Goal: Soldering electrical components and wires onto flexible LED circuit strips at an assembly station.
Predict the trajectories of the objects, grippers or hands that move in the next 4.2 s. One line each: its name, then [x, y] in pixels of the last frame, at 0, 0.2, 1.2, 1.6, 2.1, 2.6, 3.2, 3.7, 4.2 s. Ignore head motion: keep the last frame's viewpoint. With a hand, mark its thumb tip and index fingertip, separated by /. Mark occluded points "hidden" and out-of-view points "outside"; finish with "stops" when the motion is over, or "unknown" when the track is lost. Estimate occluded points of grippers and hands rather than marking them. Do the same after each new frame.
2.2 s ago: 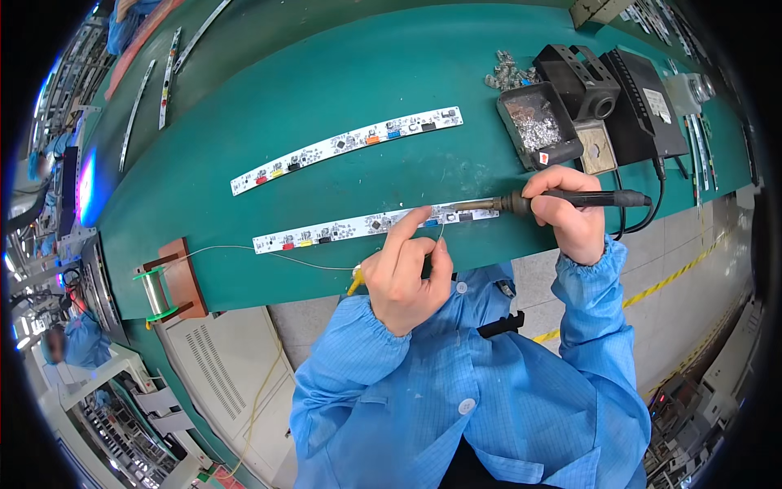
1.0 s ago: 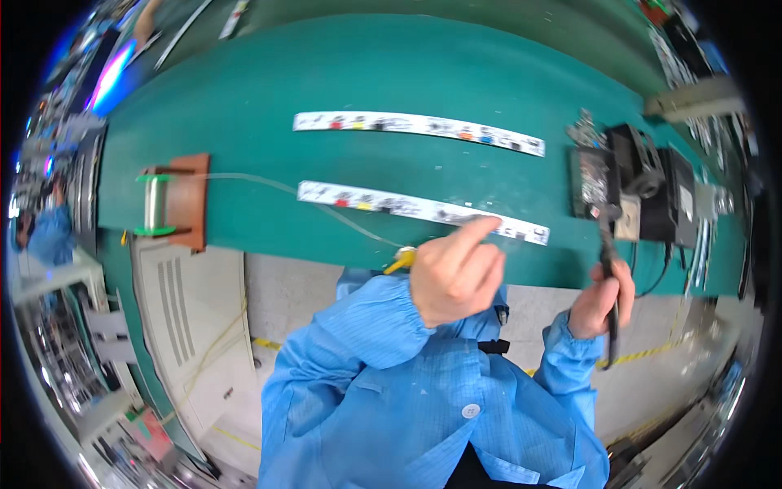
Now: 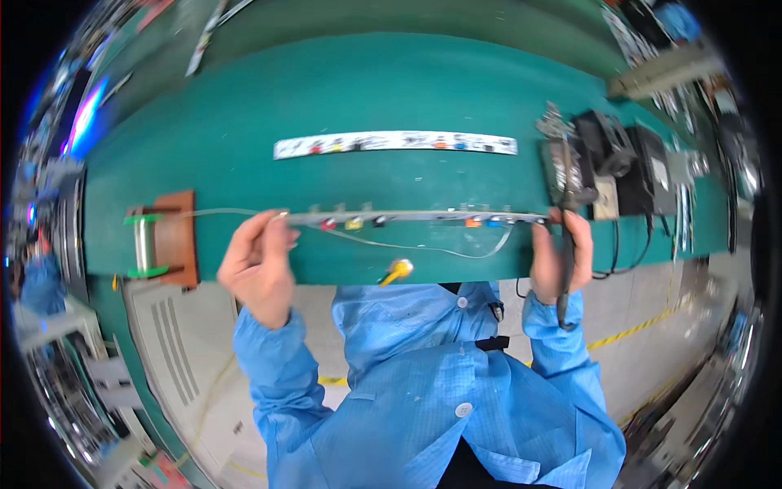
white LED circuit strip: [415, 216] [438, 215] [455, 218] [450, 221] [429, 230] [426, 222] [403, 9] outside outside
white LED circuit strip: [396, 139] [396, 139] [396, 139] [396, 139] [396, 139] [396, 139] [396, 139] [411, 193] [416, 213]
thin silver solder wire: [391, 246] [391, 246] [391, 246] [391, 246] [391, 246] [391, 246] [391, 246] [391, 246] [364, 252]
left hand: [278, 225]/[275, 214] [277, 216]/[276, 199] [271, 228]/[272, 205] [268, 237]/[267, 219] [290, 243]/[287, 225] [289, 245]/[286, 222] [271, 84]/[260, 72] [375, 201]/[391, 178] [461, 264]/[475, 249]
right hand: [539, 229]/[565, 211] [539, 233]/[569, 219] [528, 243]/[562, 221] [530, 240]/[559, 216] [549, 236]/[573, 215] [550, 235]/[572, 211] [563, 234]/[576, 210] [557, 238]/[577, 213] [552, 236]/[574, 211]

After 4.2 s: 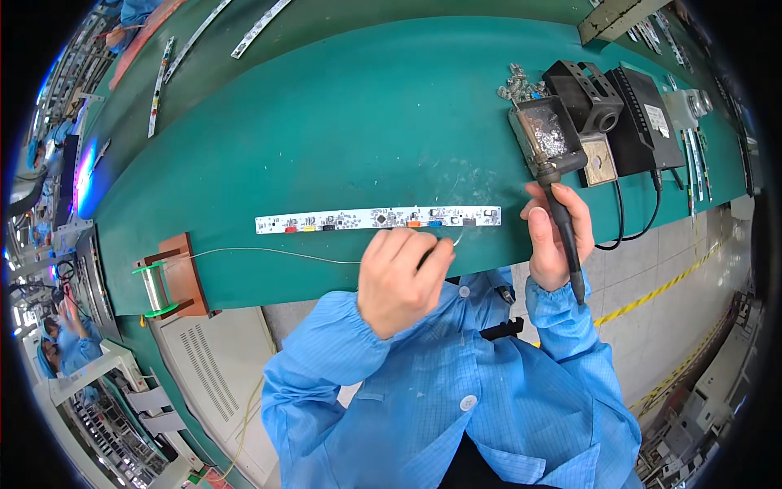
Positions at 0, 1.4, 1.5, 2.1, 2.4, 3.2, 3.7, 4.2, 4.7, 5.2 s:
black soldering iron: [555, 202] [551, 229] [550, 227] [540, 214] [540, 214] [541, 215] [588, 224] [590, 199] [585, 201] [585, 203]
thin silver solder wire: [342, 262] [344, 267] [345, 267] [344, 267] [345, 267] [346, 268] [343, 268] [356, 281] stops
small metal spring: hidden hidden hidden hidden hidden hidden hidden hidden [498, 93] [483, 83]
left hand: [439, 259]/[446, 243] [441, 248]/[435, 254] [439, 248]/[432, 255] [438, 247]/[432, 254] [439, 243]/[434, 251] [440, 243]/[435, 249] [438, 249]/[433, 253] [484, 110]/[486, 94] [490, 95]/[490, 88] [478, 84]/[480, 76]
right hand: [533, 214]/[554, 182] [557, 240]/[549, 212] [552, 236]/[548, 212] [541, 225]/[533, 210] [543, 224]/[534, 206] [546, 226]/[535, 209] [571, 237]/[585, 215] [580, 222]/[588, 190] stops

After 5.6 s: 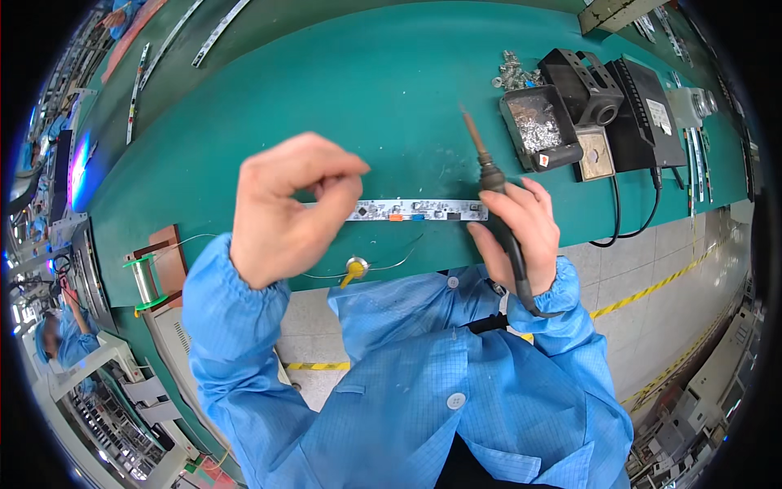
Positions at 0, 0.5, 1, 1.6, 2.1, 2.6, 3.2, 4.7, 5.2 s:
black soldering iron: [497, 202] [495, 213] [495, 214] [497, 213] [500, 213] [501, 213] [502, 213] [508, 216] [478, 233]
white LED circuit strip: [364, 210] [365, 220] [367, 221] [382, 221] [386, 220] [386, 220] [403, 219] [377, 211] [368, 209]
thin silver solder wire: [336, 276] [336, 276] [336, 276] [336, 276] [336, 276] [336, 276] [336, 276] [303, 277] [298, 297]
small metal spring: [363, 176] [350, 207] [375, 206] [389, 211] [393, 210] [393, 211] [401, 214] hidden hidden
left hand: [346, 183]/[359, 171] [338, 210]/[351, 195] [359, 211]/[378, 202] [375, 213]/[387, 211] [379, 213]/[392, 211] [374, 212]/[388, 212] [385, 219]/[395, 213] [418, 289]/[421, 282] [408, 288]/[408, 285]
right hand: [485, 225]/[491, 196] [485, 214]/[483, 209] [484, 216]/[485, 211] [487, 218]/[488, 211] [488, 217]/[492, 212] [489, 216]/[494, 211] [489, 217]/[494, 212] [483, 240]/[497, 209] [460, 258]/[472, 226]

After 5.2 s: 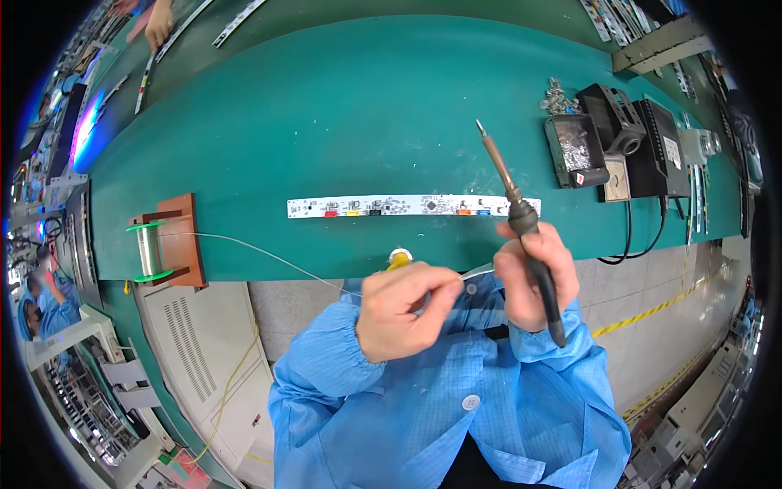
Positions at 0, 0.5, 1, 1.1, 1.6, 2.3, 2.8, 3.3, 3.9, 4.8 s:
black soldering iron: [528, 235] [510, 285] [497, 281] [497, 281] [496, 279] [531, 274] [590, 231] [558, 208] [572, 209] [568, 214]
thin silver solder wire: [330, 285] [329, 251] [330, 252] [330, 252] [331, 251] [330, 252] [329, 260] [358, 268] stops
left hand: [454, 283]/[457, 279] [428, 235]/[416, 244] [428, 233]/[418, 241] [428, 233]/[418, 241] [430, 228]/[422, 235] [426, 231]/[418, 239] [432, 253]/[418, 261] [286, 212]/[281, 199] [265, 219]/[269, 208] [280, 228]/[276, 206]
right hand: [505, 257]/[528, 227] [506, 290]/[507, 278] [492, 281]/[491, 270] [491, 280]/[490, 270] [494, 280]/[492, 265] [524, 279]/[528, 263] [579, 246]/[588, 218] [543, 215]/[553, 187] [545, 215]/[568, 196] [536, 225]/[565, 204]

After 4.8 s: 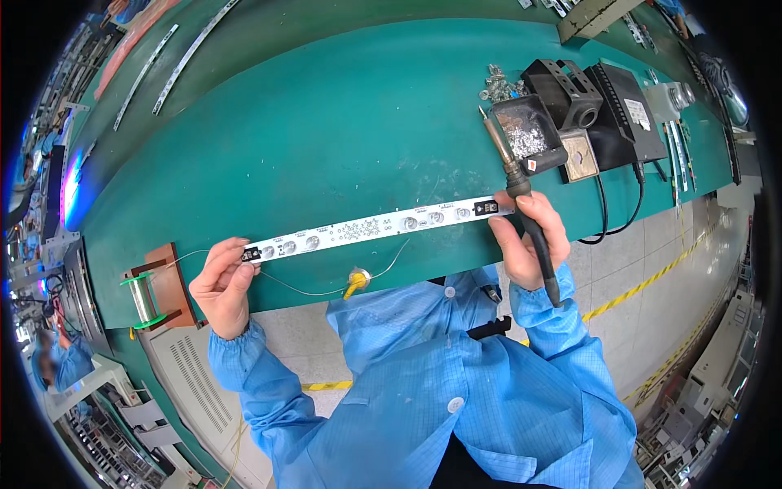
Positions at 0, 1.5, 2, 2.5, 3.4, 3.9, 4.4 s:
black soldering iron: [524, 205] [532, 204] [540, 209] [529, 206] [521, 200] stops
white LED circuit strip: [370, 227] [295, 18] [237, 7] stops
left hand: [249, 267]/[242, 248] [207, 101]/[210, 95] [244, 115]/[246, 108] [246, 116]/[251, 114] [260, 126]/[270, 121] [268, 120]/[276, 115] [261, 121]/[271, 117]
right hand: [495, 223]/[516, 197] [518, 224]/[530, 192] [523, 231]/[538, 200] [512, 223]/[530, 198] [507, 214]/[518, 193] [510, 204]/[519, 181] [507, 206]/[523, 187]

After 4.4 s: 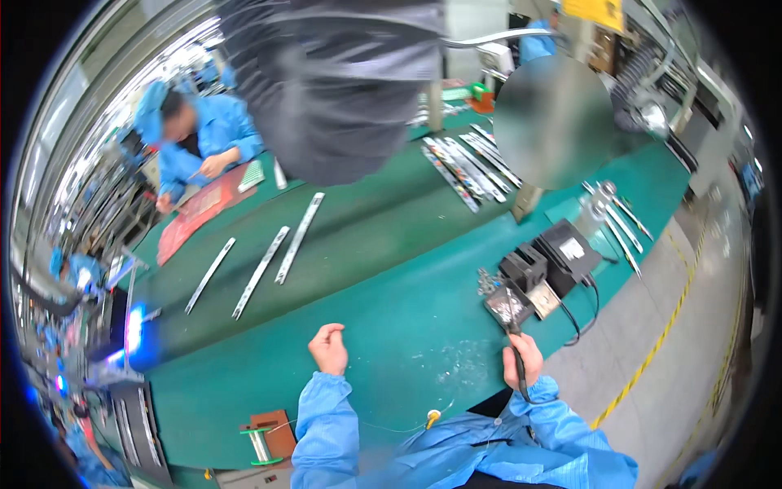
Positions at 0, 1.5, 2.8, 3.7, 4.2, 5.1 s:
black soldering iron: [516, 345] [536, 337] [535, 333] [542, 318] stops
bundle of white LED circuit strips: [459, 172] [466, 168] [429, 231] [391, 326] stops
left hand: [335, 329]/[342, 327] [466, 176]/[433, 161] [413, 258]/[398, 219] [375, 347]/[364, 318] [364, 329]/[362, 323] [354, 314]/[355, 305]
right hand: [508, 351]/[513, 337] [526, 354]/[535, 335] [529, 346]/[534, 328] [534, 330]/[539, 312] stops

